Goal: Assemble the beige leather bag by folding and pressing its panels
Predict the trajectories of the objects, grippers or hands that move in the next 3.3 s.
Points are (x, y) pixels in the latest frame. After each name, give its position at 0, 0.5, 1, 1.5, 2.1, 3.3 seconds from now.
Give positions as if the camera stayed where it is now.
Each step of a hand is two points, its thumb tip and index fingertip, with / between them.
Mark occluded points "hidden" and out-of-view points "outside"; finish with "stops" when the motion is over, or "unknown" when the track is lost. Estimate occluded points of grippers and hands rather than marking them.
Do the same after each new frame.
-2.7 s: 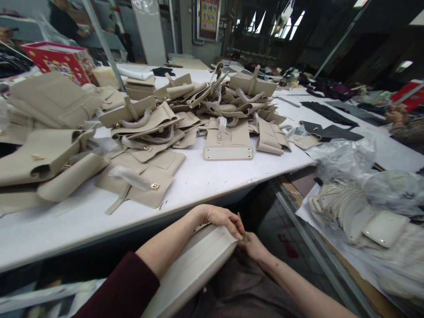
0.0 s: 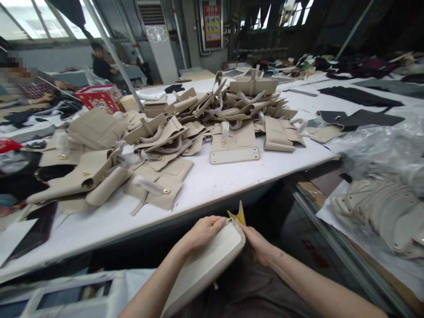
beige leather handbag: (204, 263) (210, 261) (205, 263) (208, 265) (208, 260) (197, 271)
yellow scraper with taped handle: (240, 218) (227, 215) (238, 216) (245, 219) (239, 217) (236, 233)
left hand: (227, 220)/(230, 227) (226, 219)/(228, 231) (226, 223)/(227, 228) (231, 225)/(223, 208) (229, 222)/(228, 218) (224, 221)/(227, 230)
right hand: (233, 218)/(231, 235) (216, 220)/(215, 226) (233, 222)/(237, 220) (237, 216)/(248, 221) (223, 209)/(235, 206) (219, 228)/(235, 233)

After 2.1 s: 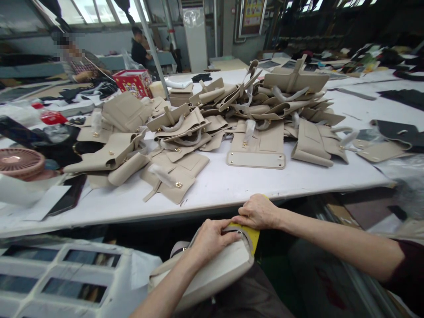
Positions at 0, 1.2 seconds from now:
beige leather handbag: (209, 271) (196, 280)
yellow scraper with taped handle: (250, 231) (244, 250)
left hand: (239, 236)/(238, 230) (234, 235)/(234, 243)
right hand: (233, 219)/(247, 218) (226, 239)/(242, 248)

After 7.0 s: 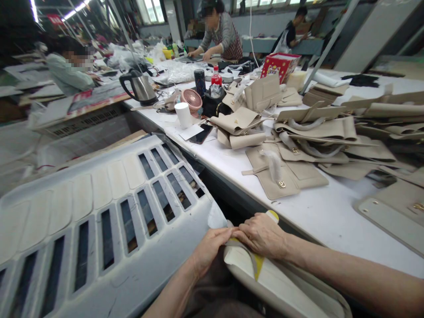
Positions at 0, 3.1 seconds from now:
yellow scraper with taped handle: (258, 247) (222, 274)
right hand: (234, 235)/(244, 239) (219, 255)/(207, 260)

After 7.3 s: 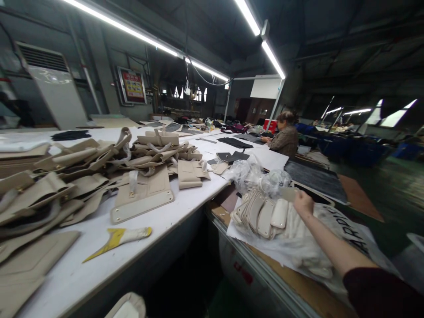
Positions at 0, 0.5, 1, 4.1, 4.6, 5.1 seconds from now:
beige leather handbag: (126, 309) (126, 309) (126, 309) outside outside outside
beige studded base panel: hidden (194, 195) outside outside outside outside

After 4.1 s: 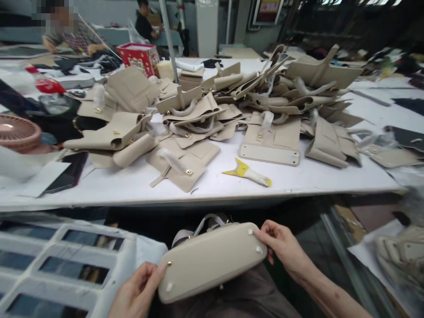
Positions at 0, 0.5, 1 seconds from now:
beige leather handbag: (209, 252) (209, 250) (217, 261)
left hand: (164, 266)/(155, 287) (164, 266)/(156, 286) (156, 281)/(175, 258)
right hand: (253, 229)/(263, 240) (253, 229)/(264, 240) (256, 242)/(239, 234)

